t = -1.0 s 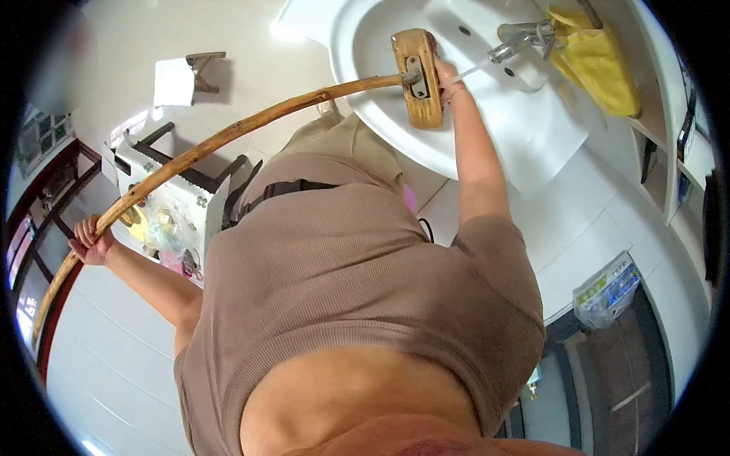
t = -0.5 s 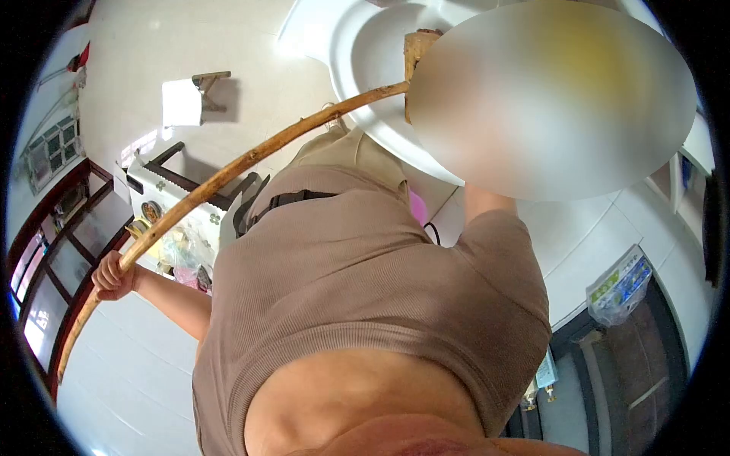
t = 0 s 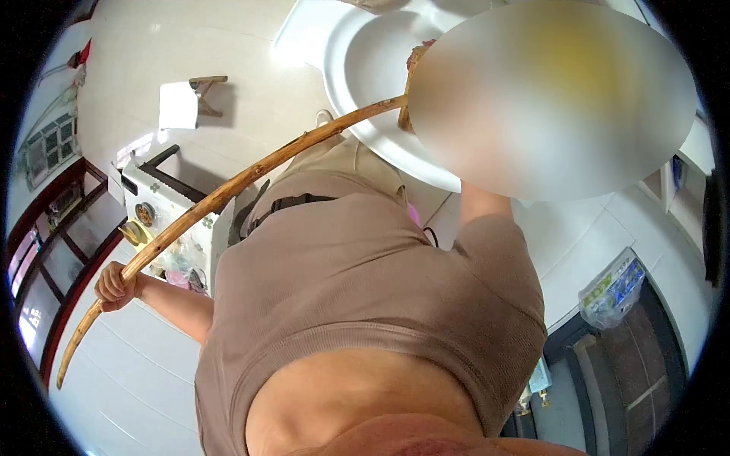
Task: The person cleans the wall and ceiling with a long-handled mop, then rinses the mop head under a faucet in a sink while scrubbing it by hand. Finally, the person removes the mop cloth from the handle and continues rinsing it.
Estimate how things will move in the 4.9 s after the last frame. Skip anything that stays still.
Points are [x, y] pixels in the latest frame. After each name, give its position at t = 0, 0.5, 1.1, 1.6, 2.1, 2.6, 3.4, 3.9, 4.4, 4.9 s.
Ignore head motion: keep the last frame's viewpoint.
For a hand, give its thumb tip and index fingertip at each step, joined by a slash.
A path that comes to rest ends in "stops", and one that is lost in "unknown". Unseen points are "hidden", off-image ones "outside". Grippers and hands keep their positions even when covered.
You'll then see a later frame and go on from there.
long wooden-handled mop with reddish-brown cloth: [253, 172] [255, 176] [237, 176] [249, 170] [254, 161] [267, 159] [269, 134] [255, 134] [265, 128] [260, 90]
chrome faucet lever: [522, 37] [522, 37] [522, 37] [522, 37] [522, 37] [522, 37] [498, 82] [511, 70] [524, 58] [524, 58]
left hand: [101, 305]/[109, 298] [98, 305]/[106, 307] [110, 255]/[117, 258] [129, 233]/[136, 240] [129, 230]/[136, 236] [140, 229]/[147, 236] [148, 221]/[154, 230] [137, 217]/[143, 226] [109, 194]/[117, 203] [111, 113]/[124, 106]
right hand: [440, 42]/[420, 46] [473, 66]/[455, 52] [455, 56]/[440, 56] [458, 63]/[444, 65] [458, 59]/[448, 62] [475, 59]/[463, 58] [495, 65]/[506, 47] [458, 78]/[463, 71] [459, 51]/[443, 51] [477, 82]/[465, 76]

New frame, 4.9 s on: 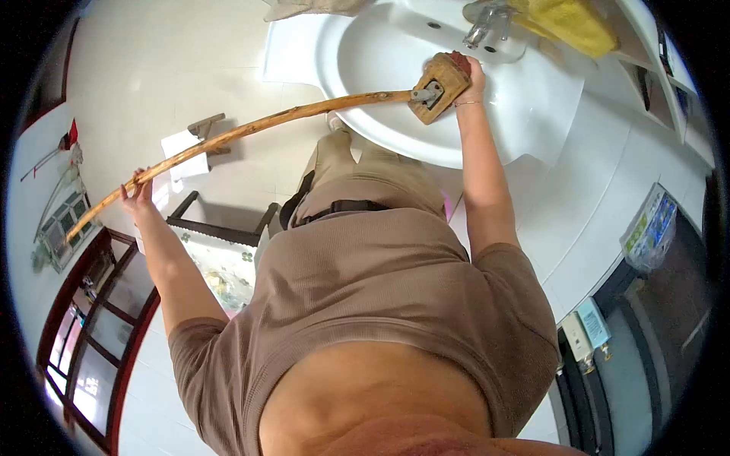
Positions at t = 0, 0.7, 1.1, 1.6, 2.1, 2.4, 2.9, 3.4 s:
long wooden-handled mop with reddish-brown cloth: [262, 123] [247, 79] [251, 71] [293, 67] [361, 66] [294, 80] [323, 65] [336, 52]
left hand: [123, 184]/[133, 173] [128, 103]/[143, 93] [140, 85]/[155, 78] [180, 54]/[181, 57] [453, 57]/[450, 14] [373, 57]/[375, 37] [405, 38]/[409, 19] [423, 14]/[397, 7]
right hand: [469, 54]/[456, 51] [501, 75]/[485, 65] [494, 66]/[475, 58] [491, 46]/[478, 38] [464, 17]/[445, 16] [437, 35]/[413, 40] [424, 28]/[382, 27] [410, 18]/[407, 13]

